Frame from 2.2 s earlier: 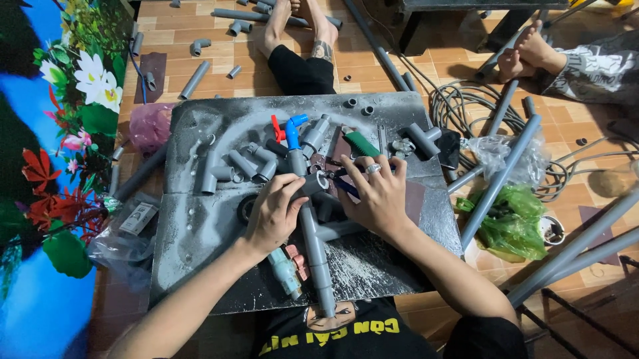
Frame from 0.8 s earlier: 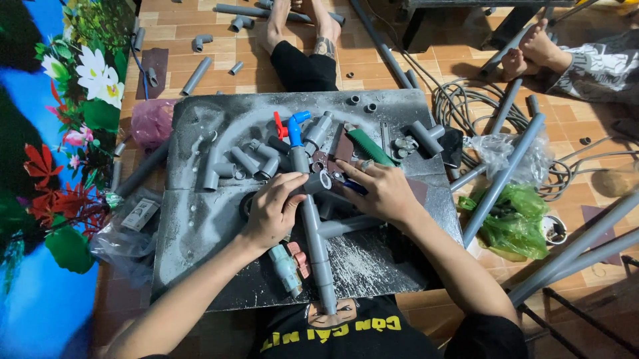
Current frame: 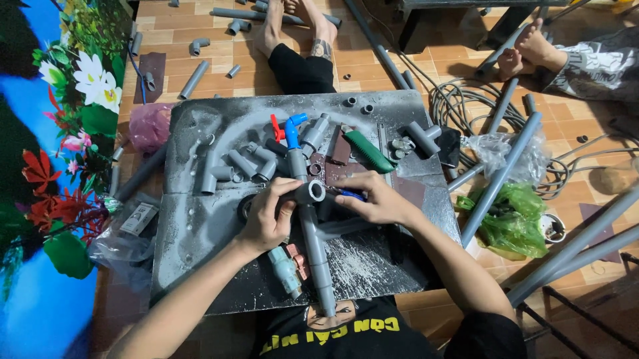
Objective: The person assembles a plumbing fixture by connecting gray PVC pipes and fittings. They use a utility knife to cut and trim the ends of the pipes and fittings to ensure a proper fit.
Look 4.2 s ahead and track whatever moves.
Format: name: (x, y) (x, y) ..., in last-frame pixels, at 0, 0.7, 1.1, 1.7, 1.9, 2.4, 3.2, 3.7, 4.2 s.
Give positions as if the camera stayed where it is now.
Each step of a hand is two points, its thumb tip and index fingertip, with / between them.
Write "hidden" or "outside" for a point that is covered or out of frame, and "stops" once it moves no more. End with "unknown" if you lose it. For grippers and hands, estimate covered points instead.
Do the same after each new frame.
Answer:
left hand: (293, 199)/(303, 181) (301, 196)/(305, 183) (296, 194)/(303, 180) (293, 193)/(299, 178) (296, 194)/(302, 178) (297, 195)/(302, 179) (300, 198)/(305, 183) (297, 197)/(304, 183) (307, 199)/(304, 185)
right hand: (339, 199)/(329, 190) (335, 192)/(328, 170) (336, 195)/(328, 186) (334, 194)/(328, 173) stops

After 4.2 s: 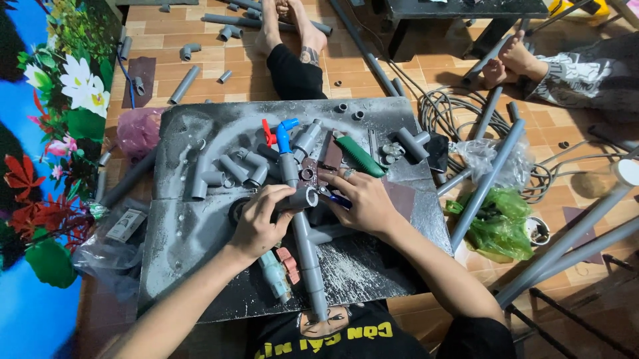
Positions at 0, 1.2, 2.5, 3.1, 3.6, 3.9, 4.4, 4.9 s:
left hand: (299, 202)/(296, 188) (288, 212)/(294, 192) (296, 201)/(294, 183) (296, 203)/(298, 186) (292, 203)/(298, 185) (282, 199)/(299, 190) (302, 208)/(296, 188) (299, 203)/(294, 190)

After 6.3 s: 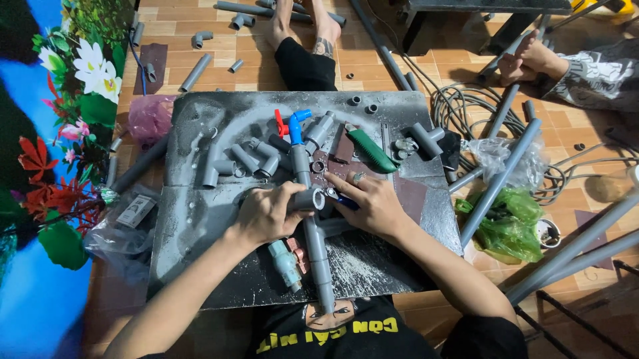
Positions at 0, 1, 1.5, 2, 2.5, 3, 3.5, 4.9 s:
short gray PVC pipe fitting: (307, 199) (296, 209) (301, 197) (305, 198) (305, 198) (303, 200) (304, 200) (297, 212)
blue-handled cutting pliers: (344, 201) (338, 211) (345, 204) (343, 205) (343, 204) (343, 206) (341, 206) (337, 214)
left hand: (314, 209)/(300, 189) (293, 212)/(279, 219) (306, 201)/(295, 205) (304, 197)/(295, 194) (305, 197)/(296, 194) (302, 198)/(295, 194) (302, 197)/(294, 196) (307, 218)/(291, 226)
right hand: (334, 199)/(326, 175) (338, 210)/(320, 186) (338, 201)/(323, 176) (338, 202)/(323, 174) (338, 201)/(322, 174) (337, 204)/(320, 175) (334, 206)/(322, 177) (333, 224)/(320, 224)

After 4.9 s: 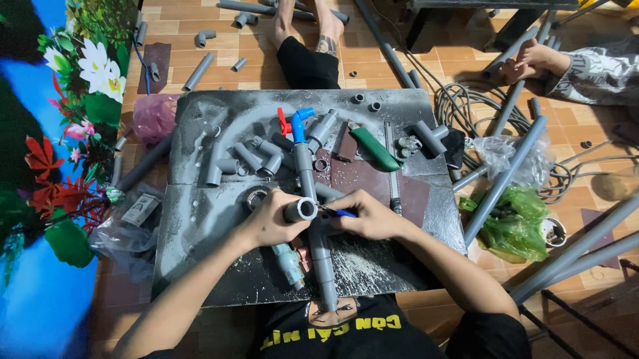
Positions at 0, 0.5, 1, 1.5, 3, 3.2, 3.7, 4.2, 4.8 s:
short gray PVC pipe fitting: (300, 210) (302, 180) (304, 183) (305, 181) (308, 214) (309, 214) (310, 215) (312, 204) (313, 207)
blue-handled cutting pliers: (339, 212) (362, 182) (348, 190) (350, 184) (359, 177) (360, 178) (366, 180) (365, 179) (358, 180)
left hand: (309, 216)/(294, 224) (307, 192)/(295, 177) (309, 189)/(302, 170) (307, 187)/(302, 167) (315, 198)/(319, 192) (315, 196)/(319, 190) (314, 195)/(323, 187) (315, 185)/(325, 168) (310, 197)/(331, 176)
right hand: (335, 223)/(322, 223) (352, 187)/(349, 181) (336, 188)/(332, 162) (338, 181)/(338, 156) (353, 181)/(352, 165) (356, 183)/(354, 168) (363, 183)/(359, 163) (361, 182)/(358, 161) (355, 186)/(354, 167)

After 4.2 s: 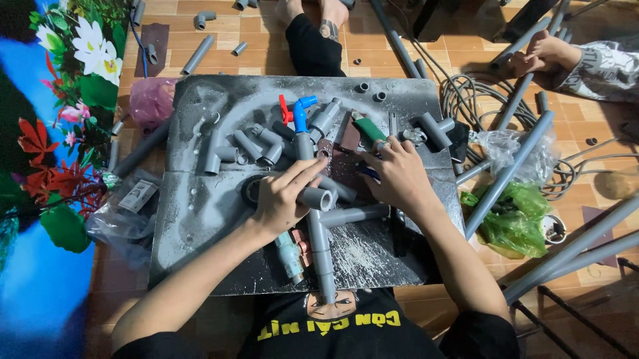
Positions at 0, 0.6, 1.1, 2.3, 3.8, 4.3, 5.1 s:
blue-handled cutting pliers: (368, 173) (361, 173) (360, 172) (350, 191) (374, 172) (372, 173) (367, 171)
left hand: (317, 177)/(328, 160) (312, 189)/(334, 169) (309, 191)/(332, 173) (322, 185)/(326, 181) (321, 185)/(326, 181) (319, 174)/(327, 154) (322, 179)/(322, 179)
right hand: (365, 175)/(361, 153) (358, 179)/(358, 160) (358, 176)/(359, 160) (345, 191)/(344, 179) (366, 175)/(366, 157) stops

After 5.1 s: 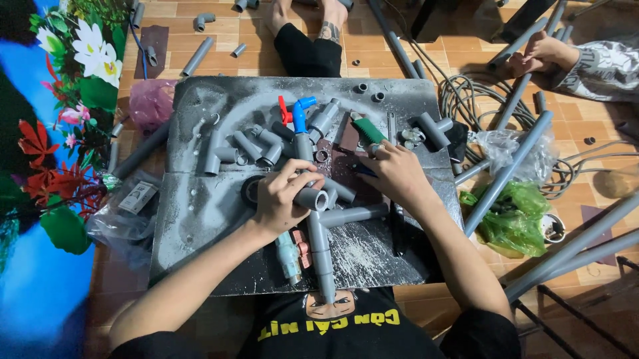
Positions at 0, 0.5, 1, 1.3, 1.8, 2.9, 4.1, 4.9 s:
short gray PVC pipe fitting: (312, 198) (314, 200) (316, 204) (316, 204) (315, 202) (278, 189) (290, 188) (292, 187)
blue-handled cutting pliers: (364, 171) (362, 177) (354, 187) (355, 188) (355, 188) (352, 188) (339, 184) (339, 184)
right hand: (362, 176)/(362, 159) (354, 180)/(353, 165) (346, 187)/(346, 176) (346, 189)/(346, 177) (348, 188)/(346, 175) (337, 185)/(336, 168) (341, 184)/(340, 175) (343, 179)/(345, 177)

